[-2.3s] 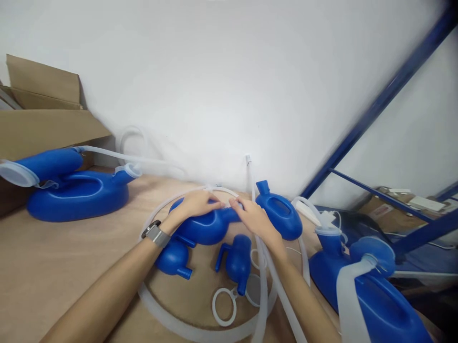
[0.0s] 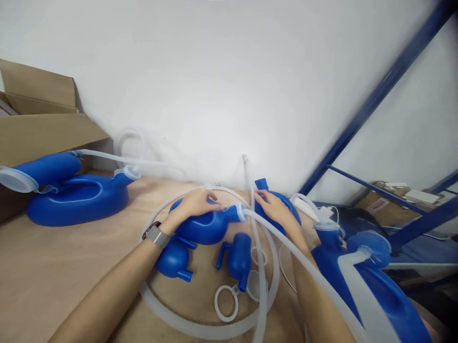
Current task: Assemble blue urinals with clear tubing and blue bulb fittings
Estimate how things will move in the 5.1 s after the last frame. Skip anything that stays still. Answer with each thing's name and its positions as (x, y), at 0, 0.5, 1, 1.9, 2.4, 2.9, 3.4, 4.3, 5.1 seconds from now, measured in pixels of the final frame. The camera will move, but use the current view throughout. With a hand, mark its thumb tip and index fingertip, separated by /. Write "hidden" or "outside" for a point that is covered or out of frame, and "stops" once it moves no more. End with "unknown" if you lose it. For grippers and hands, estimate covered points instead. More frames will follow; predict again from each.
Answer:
blue bulb fitting with handle: (240, 257) (240, 257) (240, 257) (240, 257) (240, 257) (248, 230) (256, 205) (280, 184) (290, 192)
clear corrugated tube with cap: (261, 267) (266, 273) (279, 269) (292, 248) (288, 251) (275, 269) (269, 272) stops
left hand: (225, 207)/(216, 201) (218, 202)/(212, 195) (233, 200)/(220, 211) (207, 186)/(212, 147) (174, 132)/(193, 138) (167, 138)/(98, 77) (186, 154)/(188, 124) (219, 191)/(228, 185) (235, 195)/(232, 197)
right hand: (254, 194)/(252, 194) (248, 209)/(250, 204) (260, 189)/(257, 188) (264, 188)/(257, 183) (254, 198)/(251, 206) unknown

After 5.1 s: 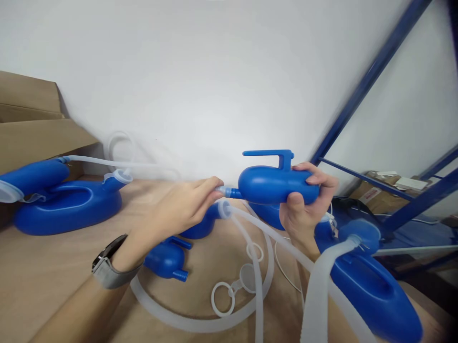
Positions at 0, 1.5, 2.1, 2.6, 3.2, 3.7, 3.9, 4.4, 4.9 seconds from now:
blue bulb fitting with handle: (273, 185) (269, 185) (269, 185) (271, 185) (270, 186) (273, 185) (271, 187) (274, 192) (281, 207)
clear corrugated tube with cap: (257, 267) (269, 268) (267, 268) (268, 266) (271, 268) (272, 269) (272, 270) (268, 267) (268, 269)
left hand: (222, 192)/(221, 194) (218, 196)/(230, 185) (224, 196)/(233, 186) (220, 195)/(234, 188) (227, 205)/(235, 205) (228, 200)/(236, 188) (230, 200)/(238, 192) (228, 207)/(241, 197) (236, 212)/(238, 215)
right hand: (292, 191)/(304, 185) (278, 173)/(279, 177) (278, 177)/(282, 173) (282, 174)/(284, 174) (278, 171)/(277, 175) (282, 173)/(282, 173) (280, 175)/(279, 174) (286, 188)/(291, 181) (283, 208)/(297, 200)

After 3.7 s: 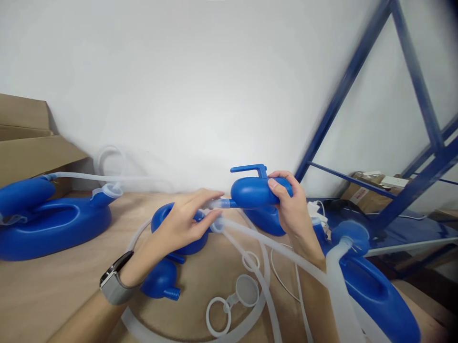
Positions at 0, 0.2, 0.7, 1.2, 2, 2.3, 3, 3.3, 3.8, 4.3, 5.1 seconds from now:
blue bulb fitting with handle: (258, 192) (255, 195) (257, 200) (263, 214) (251, 197) (269, 193) (270, 191) (268, 191) (263, 194) (259, 199) (259, 199)
left hand: (217, 209)/(224, 198) (219, 210)/(226, 201) (216, 217)/(228, 206) (225, 221)/(227, 224) (230, 218)/(227, 208) (218, 211)/(223, 197) (207, 208)/(214, 199) (208, 202)/(210, 196) (215, 208)/(218, 212) (220, 207)/(215, 210) (222, 206)/(227, 204)
right hand: (268, 180)/(269, 180) (265, 183)/(266, 181) (270, 195)/(275, 188) (268, 215)/(278, 207) (262, 181)/(261, 183) (278, 185)/(282, 176) (281, 181)/(283, 172) (278, 182)/(282, 172) (272, 185)/(275, 174) (263, 192)/(271, 178) (265, 193)/(274, 177)

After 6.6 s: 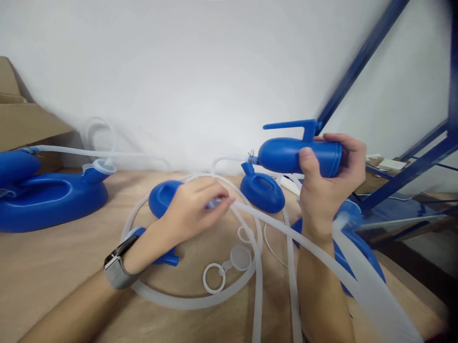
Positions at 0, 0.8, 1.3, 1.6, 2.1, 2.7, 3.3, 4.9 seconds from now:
blue bulb fitting with handle: (295, 155) (285, 156) (268, 168) (242, 182) (239, 174) (235, 173) (233, 181) (266, 166)
clear corrugated tube with cap: (258, 267) (277, 256) (273, 262) (266, 268) (267, 255) (268, 255) (267, 249) (266, 255)
small white ring: (245, 234) (235, 240) (254, 186) (242, 185) (220, 174) (202, 161) (198, 172) (242, 172)
translucent lid with strap: (240, 257) (240, 257) (240, 257) (240, 257) (240, 257) (240, 257) (240, 257) (193, 218)
left hand: (230, 197)/(227, 203) (229, 246)/(233, 248) (257, 206)/(267, 165) (244, 195)/(254, 167) (224, 192)/(239, 148) (211, 182)/(208, 151) (210, 199)/(205, 165) (195, 240)/(176, 215)
right hand: (303, 149)/(320, 138) (277, 159)/(327, 131) (245, 180)/(290, 154) (229, 191)/(254, 170) (243, 179)/(241, 156) (236, 189)/(243, 156) (237, 193)/(236, 170) (270, 169)/(280, 143)

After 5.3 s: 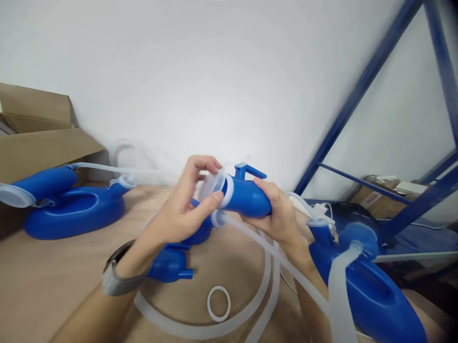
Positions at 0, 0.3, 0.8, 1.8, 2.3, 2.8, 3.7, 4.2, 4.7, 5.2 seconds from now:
blue bulb fitting with handle: (247, 197) (240, 203) (249, 220) (260, 222) (255, 226) (251, 226) (245, 226) (246, 226) (227, 176) (58, 82)
clear corrugated tube with cap: (276, 274) (276, 276) (279, 276) (279, 278) (277, 280) (276, 279) (268, 280) (266, 286) (266, 263) (258, 239)
translucent lid with strap: (213, 189) (213, 197) (227, 226) (227, 218) (227, 216) (230, 213) (225, 216) (208, 195) (192, 177) (76, 145)
left hand: (218, 190)/(214, 178) (217, 191)/(226, 170) (259, 243)/(265, 192) (251, 227)/(268, 210) (257, 217)/(245, 211) (243, 201)/(242, 211) (241, 210)/(236, 224) (239, 219)/(235, 231) (221, 184)/(208, 167) (8, 99)/(66, 93)
right hand: (240, 209)/(251, 177) (236, 212)/(242, 184) (241, 226)/(251, 192) (269, 198)/(256, 201) (271, 216)/(245, 198) (253, 209)/(242, 202) (247, 219)/(258, 237) (247, 231)/(254, 248) (286, 202)/(280, 174) (245, 220)/(241, 188)

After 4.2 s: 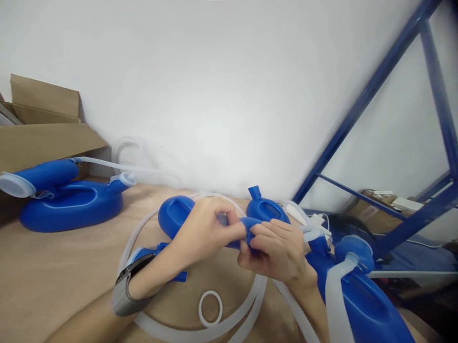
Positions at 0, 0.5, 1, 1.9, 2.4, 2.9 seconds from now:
blue bulb fitting with handle: (245, 230) (228, 179) (76, 79) (125, 126) (183, 193) (179, 191)
clear corrugated tube with cap: (261, 291) (263, 268) (255, 244) (291, 260) (260, 272) (180, 283)
translucent lid with strap: (209, 197) (195, 178) (86, 138) (102, 146) (166, 192) (162, 188)
left hand: (237, 222)/(233, 234) (222, 187)/(211, 169) (28, 91)/(83, 90) (119, 133)/(97, 128) (186, 188)/(177, 178) (176, 191)/(163, 192)
right hand: (245, 235)/(252, 252) (285, 209)/(280, 181) (243, 225)/(241, 193) (293, 186)/(295, 169) (252, 188)/(247, 190) (238, 197)/(235, 184)

